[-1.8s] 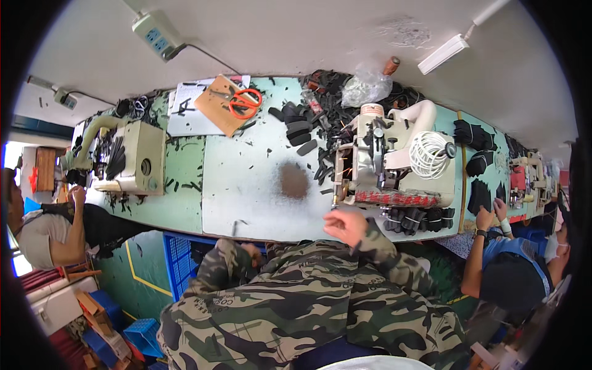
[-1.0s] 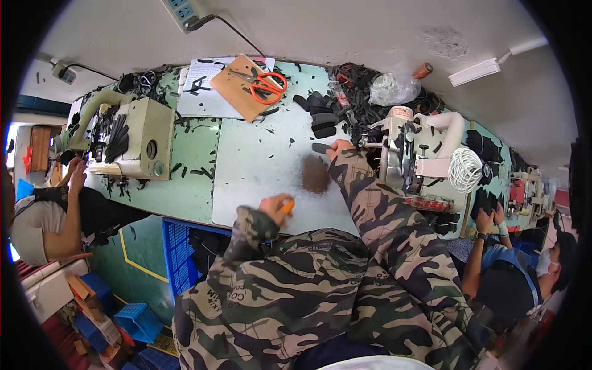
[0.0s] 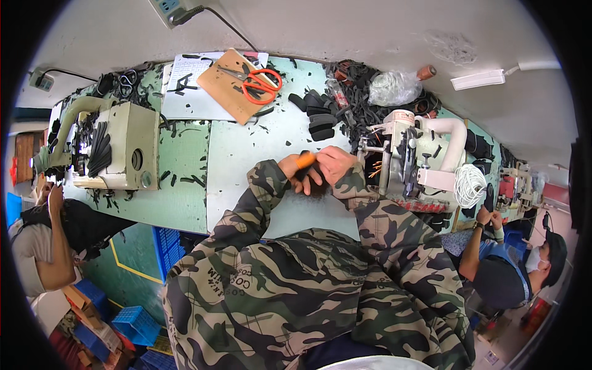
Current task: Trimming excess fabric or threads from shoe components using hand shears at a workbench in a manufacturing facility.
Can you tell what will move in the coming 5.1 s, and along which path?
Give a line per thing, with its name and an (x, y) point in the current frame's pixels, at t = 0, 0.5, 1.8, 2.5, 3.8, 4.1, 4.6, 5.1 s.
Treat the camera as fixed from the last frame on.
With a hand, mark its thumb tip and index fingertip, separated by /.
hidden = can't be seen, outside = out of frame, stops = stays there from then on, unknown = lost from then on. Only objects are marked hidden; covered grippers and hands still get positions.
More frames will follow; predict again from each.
stack of black shoe pieces: (307, 167) (296, 153) (282, 153) (308, 163) (293, 128) (278, 128) (284, 127) (275, 126)
black oblong shoe piece: hidden hidden hidden hidden (316, 110) (311, 118) (314, 123) hidden
left hand: (307, 150)/(319, 167) (303, 145)/(310, 148) (275, 133)/(287, 149) (307, 160)/(310, 157) (303, 130)/(303, 130) (293, 128)/(291, 129) (297, 127)/(294, 128) (286, 125)/(286, 123)
right hand: (323, 160)/(320, 154) (330, 139)/(330, 125) (302, 138)/(302, 128) (310, 163)/(313, 160) (320, 122)/(327, 112) (318, 123)/(326, 117) (313, 135)/(323, 126) (298, 122)/(305, 120)

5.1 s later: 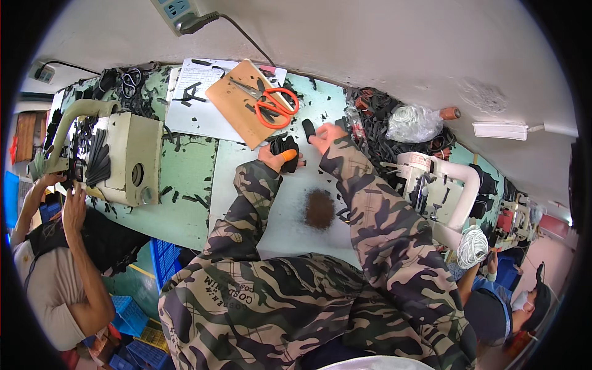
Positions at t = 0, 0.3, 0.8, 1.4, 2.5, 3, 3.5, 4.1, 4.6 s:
stack of black shoe pieces: (285, 152) (281, 146) (293, 157) (299, 161) (305, 167) (297, 164) (324, 139) (319, 210) (346, 248)
black oblong shoe piece: (341, 125) (341, 125) (336, 129) (338, 140) (325, 162) hidden hidden hidden hidden
black oblong shoe piece: hidden hidden hidden hidden (331, 152) (331, 152) (328, 182) (352, 256) hidden
left hand: (294, 148)/(294, 145) (294, 145)/(291, 143) (301, 154)/(302, 152) (305, 159)/(310, 157) (309, 160)/(319, 157) (306, 162)/(310, 157) (335, 147)/(323, 138) (329, 220)/(321, 207) (352, 247)/(352, 241)
right hand: (306, 144)/(313, 142) (309, 145)/(314, 150) (333, 134)/(344, 131) (337, 150)/(344, 142) (329, 159)/(325, 156) (309, 169)/(308, 184) (320, 183)/(327, 180) (338, 247)/(339, 246) (352, 256)/(344, 251)

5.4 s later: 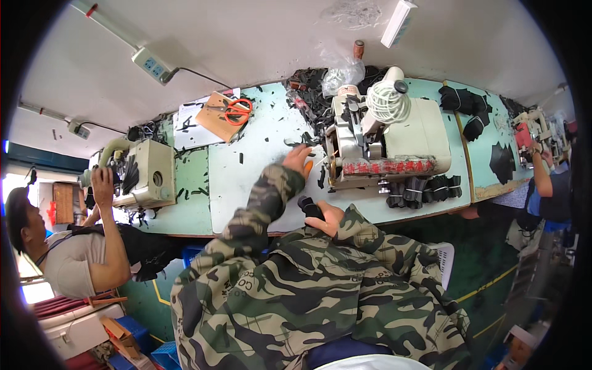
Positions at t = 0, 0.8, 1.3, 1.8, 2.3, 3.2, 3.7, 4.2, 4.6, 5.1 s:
stack of black shoe pieces: (312, 210) (289, 161) (294, 160) (295, 158) (295, 164) (340, 176) (359, 177) (361, 170) (353, 172) (351, 170)
left hand: (317, 161)/(315, 147) (290, 254)/(286, 247) (285, 179)/(278, 156) (291, 171)/(282, 151) (293, 171)/(276, 151) (334, 184)/(338, 170) (351, 162)/(359, 175) (355, 159)/(361, 167) (348, 153)/(355, 168) (345, 153)/(351, 171)
right hand: (313, 218)/(320, 209) (294, 172)/(294, 148) (306, 177)/(312, 152) (301, 170)/(303, 154) (301, 173)/(301, 159) (338, 184)/(352, 163) (368, 179)/(364, 172) (367, 171)/(367, 164) (365, 168)/(363, 171) (366, 170)/(362, 172)

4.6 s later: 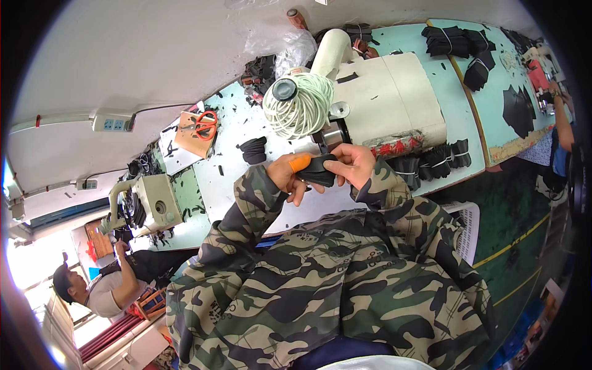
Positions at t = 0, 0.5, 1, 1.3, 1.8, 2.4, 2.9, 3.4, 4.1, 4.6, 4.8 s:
stack of black shoe pieces: (317, 170) (314, 169) (330, 168) (333, 164) (373, 139) (388, 114) (362, 142) (338, 166) (326, 168) (317, 168) (302, 167)
left hand: (305, 153)/(321, 161) (302, 154)/(318, 166) (314, 157)/(330, 165) (315, 154)/(335, 166) (365, 148)/(365, 125) (382, 127)/(371, 84) (373, 151)/(377, 141) (340, 175)/(339, 156) (309, 161)/(325, 159) (303, 150)/(320, 159) (296, 152)/(304, 164)
right hand: (327, 163)/(328, 165) (327, 166)/(326, 168) (341, 168)/(337, 165) (348, 163)/(339, 163) (373, 143)/(365, 148) (391, 126)/(398, 112) (374, 158)/(380, 141) (347, 162)/(349, 148) (333, 168)/(328, 158) (326, 160)/(329, 161) (325, 159)/(329, 160)

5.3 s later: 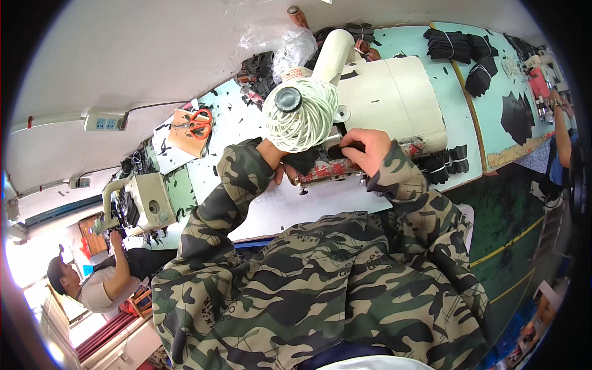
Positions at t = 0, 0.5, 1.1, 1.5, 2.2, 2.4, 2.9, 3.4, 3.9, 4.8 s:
stack of black shoe pieces: (301, 161) (318, 161) (324, 159) (328, 158) (345, 156) (342, 158) (340, 154) (320, 177) (326, 169) (324, 172)
left hand: (304, 128)/(314, 142) (306, 146)/(312, 152) (304, 140)/(313, 145) (311, 147)/(314, 151) (296, 147)/(302, 150) (307, 145)/(315, 149) (311, 147)/(313, 153) (339, 187)/(321, 165) (325, 184)/(319, 159) (331, 181)/(333, 162)
right hand: (347, 152)/(345, 144) (345, 149)/(343, 141) (343, 150)/(340, 140) (344, 151)/(342, 140) (351, 155)/(350, 144) (349, 156)/(347, 146) (343, 155)/(340, 142) (325, 188)/(324, 175) (319, 179)/(322, 158) (329, 172)/(332, 155)

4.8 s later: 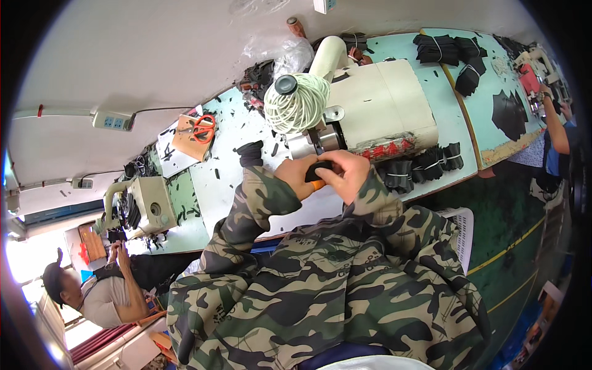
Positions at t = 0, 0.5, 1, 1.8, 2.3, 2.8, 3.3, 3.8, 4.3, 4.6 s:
stack of black shoe pieces: (317, 171) (310, 168) (305, 161) (314, 162) (309, 159) (298, 158) (322, 157) (342, 154) (340, 153) (331, 155)
left hand: (324, 180)/(326, 162) (296, 155)/(315, 161) (296, 147)/(308, 156) (301, 147)/(310, 152) (298, 150)/(307, 152) (290, 146)/(298, 153) (299, 149)/(308, 156) (293, 149)/(300, 155) (293, 151)/(300, 157) (305, 147)/(308, 158)
right hand: (322, 170)/(325, 155) (321, 160)/(323, 161) (329, 146)/(330, 139) (334, 154)/(333, 147) (336, 150)/(333, 140) (340, 153)/(338, 144) (339, 155)/(336, 144) (346, 156)/(343, 145) (342, 156)/(339, 144) (334, 158)/(330, 145)

